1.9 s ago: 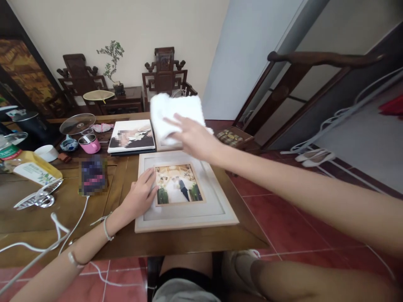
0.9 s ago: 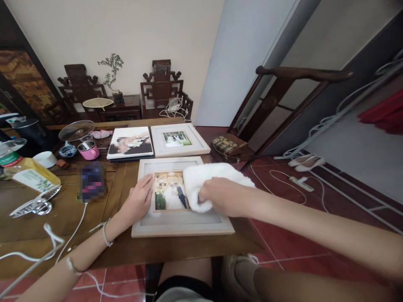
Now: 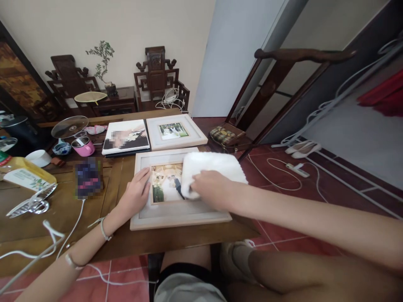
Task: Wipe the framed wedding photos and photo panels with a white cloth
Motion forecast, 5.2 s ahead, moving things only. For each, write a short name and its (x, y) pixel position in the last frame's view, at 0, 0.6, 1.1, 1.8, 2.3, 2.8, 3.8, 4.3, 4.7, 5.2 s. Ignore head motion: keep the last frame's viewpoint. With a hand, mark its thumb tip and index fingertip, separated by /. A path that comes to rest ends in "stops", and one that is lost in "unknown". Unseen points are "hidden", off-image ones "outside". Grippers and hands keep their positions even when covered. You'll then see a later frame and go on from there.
white cloth: (211, 170) (203, 155) (211, 196) (192, 148) (203, 184) (193, 164) (189, 175) (192, 167) (186, 193) (181, 153)
right hand: (206, 192)/(199, 193) (202, 170)/(190, 167) (212, 228)/(204, 228) (193, 164)/(180, 161) (202, 211)/(195, 212) (193, 179)/(177, 174) (189, 194)/(172, 191) (193, 185)/(180, 185) (190, 218)/(174, 216) (183, 171)/(170, 169)

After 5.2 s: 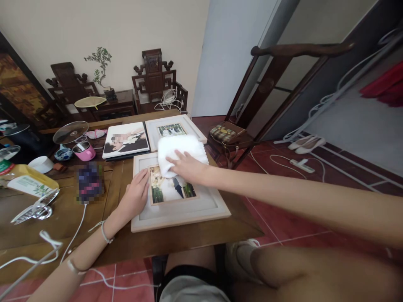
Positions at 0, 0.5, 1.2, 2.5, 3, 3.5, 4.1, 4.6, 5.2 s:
white cloth: (181, 154) (182, 201) (175, 177) (184, 189) (184, 140) (166, 155) (205, 165) (202, 183) (198, 176)
left hand: (148, 183)/(152, 172) (147, 183)/(151, 172) (147, 184)/(151, 172) (148, 180)/(149, 170) (149, 185)/(151, 173) (147, 184)/(152, 173) (140, 189)/(150, 172) stops
right hand: (183, 172)/(170, 170) (189, 230)/(175, 231) (178, 201)/(166, 201) (188, 220)/(177, 218) (193, 141)/(178, 146) (172, 169)/(165, 173) (207, 181)/(198, 187) (198, 203)/(192, 207) (198, 203)/(190, 201)

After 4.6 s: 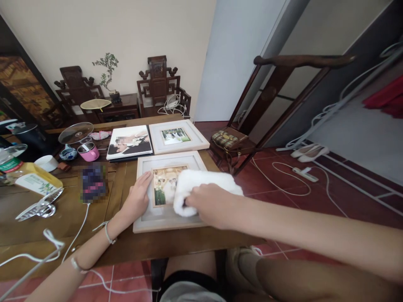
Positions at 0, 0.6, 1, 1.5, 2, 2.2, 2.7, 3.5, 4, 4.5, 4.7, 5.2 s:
white cloth: (205, 187) (200, 180) (192, 191) (192, 161) (187, 194) (178, 173) (168, 163) (200, 174) (156, 156) (183, 154) (202, 153) (220, 199)
left hand: (143, 191)/(154, 175) (143, 191)/(154, 175) (143, 191)/(154, 175) (143, 191)/(155, 174) (143, 191)/(154, 175) (144, 190)/(154, 174) (152, 182)/(150, 168) (155, 189)/(156, 176) (155, 188)/(157, 178) (149, 187)/(154, 175) (144, 189)/(154, 174) (143, 189)/(153, 173)
right hand: (201, 207)/(194, 210) (200, 207)/(192, 204) (190, 216)/(179, 212) (193, 179)/(181, 178) (189, 221)/(177, 219) (178, 194)/(165, 191) (166, 184)/(158, 181) (214, 173)/(206, 181) (163, 168)/(152, 167) (186, 164)/(183, 170) (204, 164)/(198, 170) (220, 227)/(215, 233)

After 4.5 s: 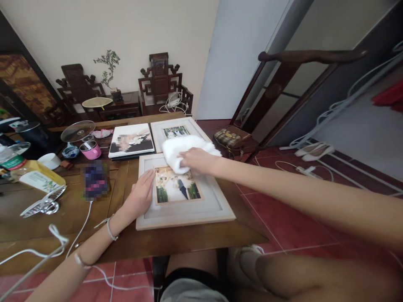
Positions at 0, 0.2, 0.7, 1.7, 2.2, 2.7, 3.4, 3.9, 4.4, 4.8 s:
white cloth: (186, 152) (205, 151) (223, 197) (216, 207) (196, 154) (200, 176) (204, 122) (194, 152) (202, 195) (196, 151)
right hand: (189, 162)/(185, 168) (207, 162)/(200, 168) (223, 225)/(218, 231) (215, 248)/(203, 243) (195, 167)/(186, 168) (199, 193)/(193, 198) (212, 134)/(200, 135) (198, 171)/(188, 168) (215, 219)/(203, 226) (202, 166)/(187, 165)

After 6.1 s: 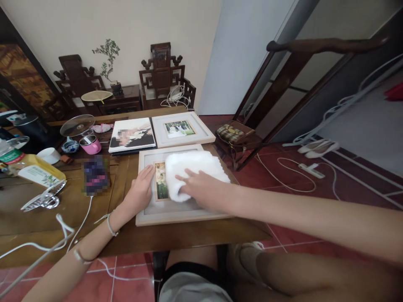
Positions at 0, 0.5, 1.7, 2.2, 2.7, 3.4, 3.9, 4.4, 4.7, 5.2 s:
white cloth: (194, 171) (189, 172) (178, 148) (188, 197) (191, 149) (171, 149) (168, 163) (209, 186) (214, 176) (160, 141)
left hand: (148, 182)/(156, 168) (148, 182)/(157, 168) (148, 182)/(157, 168) (148, 182)/(156, 168) (148, 182)/(156, 169) (151, 176)/(154, 167) (158, 180)/(152, 159) (158, 180)/(156, 166) stops
right hand: (198, 192)/(184, 193) (195, 193)/(176, 191) (182, 169)/(168, 165) (197, 232)/(180, 229) (187, 165)/(180, 163) (168, 169)/(163, 164) (164, 184)/(161, 184) (202, 210)/(196, 214) (228, 183)/(217, 195) (171, 150)/(160, 152)

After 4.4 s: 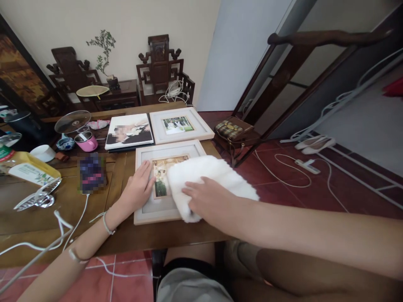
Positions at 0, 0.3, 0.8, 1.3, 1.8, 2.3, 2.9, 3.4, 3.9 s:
white cloth: (207, 183) (213, 173) (156, 137) (185, 144) (217, 181) (172, 192) (209, 153) (175, 167) (198, 186)
left hand: (154, 178)/(153, 164) (153, 179)/(153, 165) (154, 178)/(155, 165) (152, 178)/(153, 166) (149, 176)/(154, 165) (146, 174)/(153, 165) (144, 177)/(153, 165) (143, 176)/(150, 162) (146, 173)/(140, 160)
right hand: (200, 208)/(194, 212) (226, 181)/(215, 193) (168, 146)/(157, 149) (199, 153)/(188, 161) (230, 197)/(215, 207) (168, 225)/(160, 223) (212, 166)/(198, 166) (173, 190)/(165, 188) (227, 202)/(212, 221)

